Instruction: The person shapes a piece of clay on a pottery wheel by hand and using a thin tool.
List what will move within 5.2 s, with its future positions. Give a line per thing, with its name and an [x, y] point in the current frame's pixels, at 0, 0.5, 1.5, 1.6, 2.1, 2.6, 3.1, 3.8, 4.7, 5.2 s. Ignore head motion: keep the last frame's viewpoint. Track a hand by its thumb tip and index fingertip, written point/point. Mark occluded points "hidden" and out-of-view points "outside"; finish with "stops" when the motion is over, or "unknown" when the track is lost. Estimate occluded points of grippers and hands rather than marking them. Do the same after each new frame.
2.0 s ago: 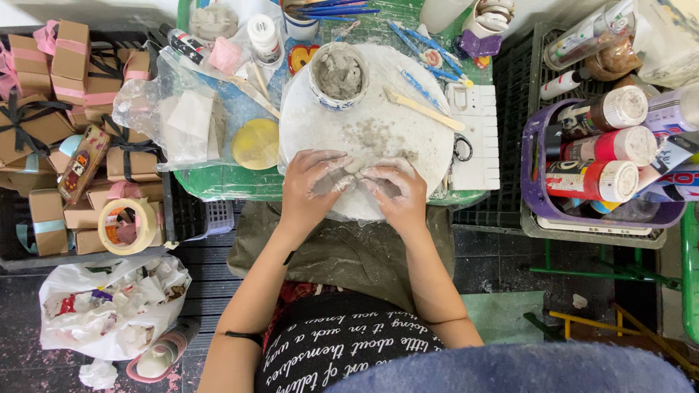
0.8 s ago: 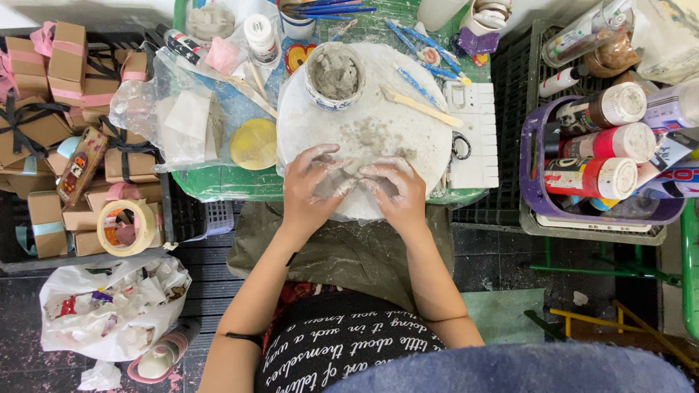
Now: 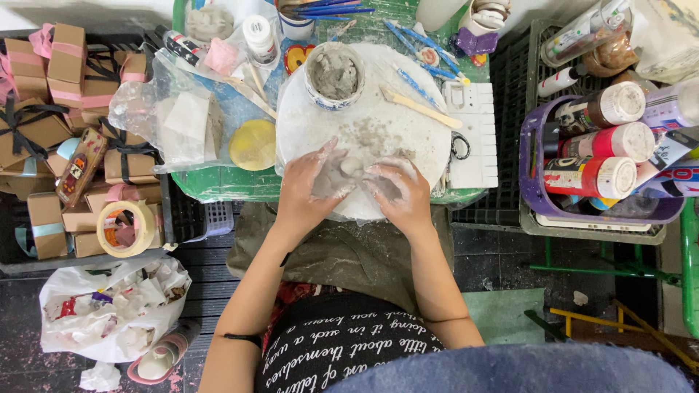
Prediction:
small gray clay piece: [353, 166] [352, 165] [346, 157] [346, 157] [348, 158] [350, 162] [350, 165] [351, 166] [336, 158] [350, 170]
left hand: [350, 191]/[335, 139] [349, 183]/[341, 138] [348, 173]/[330, 124] [348, 174]/[330, 126] [346, 179]/[333, 137] [350, 182]/[336, 135] [349, 182]/[345, 152] [349, 185]/[340, 151] [339, 173]/[327, 137] [349, 184]/[348, 152]
right hand: [367, 184]/[374, 168] [364, 181]/[368, 168] [384, 163]/[387, 150] [384, 168]/[391, 148] [360, 174]/[357, 158] [371, 174]/[373, 150] [382, 170]/[380, 159] [390, 168]/[398, 150] [387, 161]/[394, 147] [365, 186]/[371, 164]

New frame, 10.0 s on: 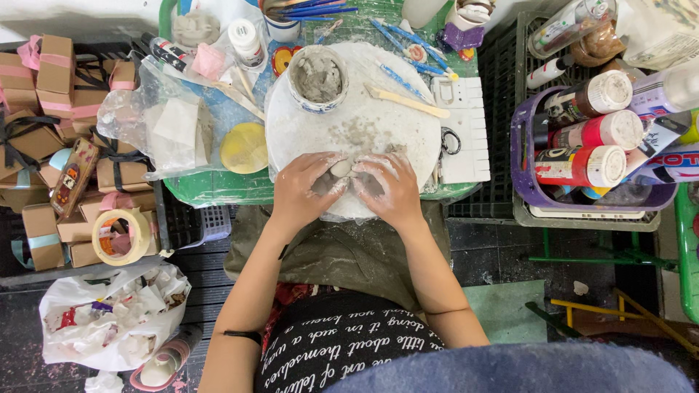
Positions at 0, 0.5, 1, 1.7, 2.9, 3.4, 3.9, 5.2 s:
right hand: [355, 182]/[360, 168] [357, 180]/[358, 167] [361, 181]/[363, 160] [354, 183]/[351, 168] [352, 186]/[356, 161] [355, 181]/[355, 171] [359, 180]/[358, 170] [372, 161]/[367, 159]

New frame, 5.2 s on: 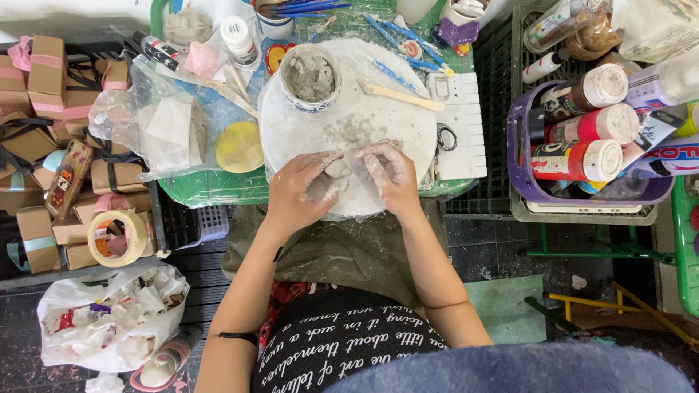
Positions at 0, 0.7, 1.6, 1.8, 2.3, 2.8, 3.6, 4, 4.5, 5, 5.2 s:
left hand: [336, 189]/[338, 157] [339, 188]/[335, 153] [337, 185]/[334, 147] [339, 185]/[336, 149] [343, 186]/[338, 150] [348, 185]/[340, 150] [344, 182]/[328, 143] [336, 185]/[328, 150] stops
right hand: [367, 159]/[362, 157] [360, 175]/[358, 151] [355, 170]/[354, 155] [355, 170]/[353, 156] [359, 173]/[361, 149] [358, 174]/[359, 161] [372, 172]/[374, 154] [377, 171]/[378, 153] [365, 175]/[365, 161] [353, 170]/[356, 160] [353, 171]/[355, 159]

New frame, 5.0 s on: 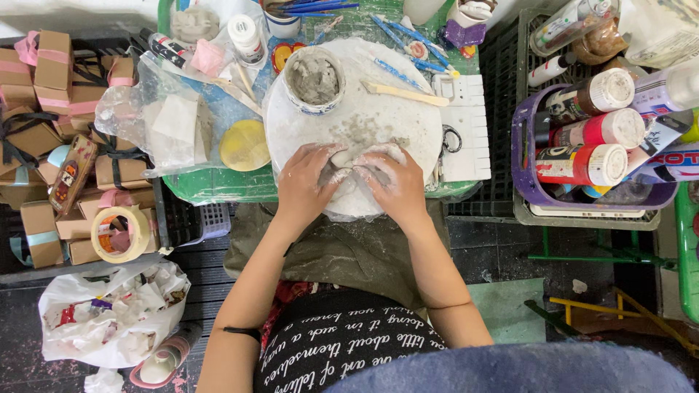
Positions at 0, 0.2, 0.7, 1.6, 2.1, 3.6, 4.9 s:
right hand: [360, 170]/[362, 160] [359, 171]/[362, 159] [394, 152]/[402, 150] [371, 173]/[357, 162] [369, 167]/[357, 155] [357, 171]/[358, 157] [358, 171]/[363, 161]

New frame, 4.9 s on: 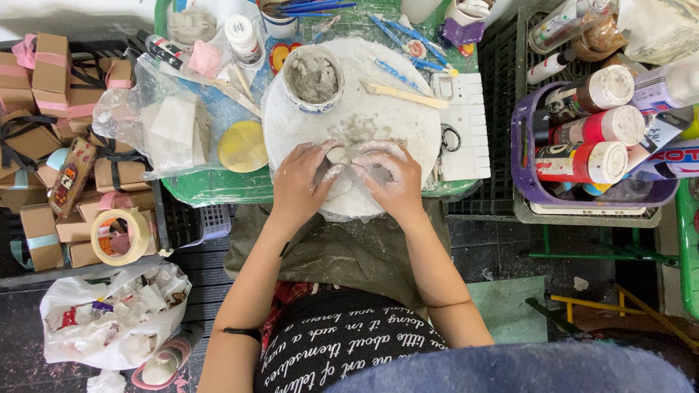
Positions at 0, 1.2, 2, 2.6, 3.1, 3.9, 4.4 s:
small gray clay piece: [337, 155] [339, 156] [339, 157] [338, 158] [339, 159] [346, 162] [347, 166]
left hand: [337, 173]/[336, 143] [338, 174]/[335, 143] [338, 177]/[338, 146] [337, 175]/[333, 145] [335, 174]/[336, 141] [336, 180]/[341, 147] [337, 186]/[344, 155]
right hand: [357, 170]/[361, 160] [352, 187]/[357, 162] [353, 185]/[352, 167] [358, 177]/[363, 160] [354, 175]/[356, 159] [367, 171]/[371, 152] [365, 177]/[360, 162]

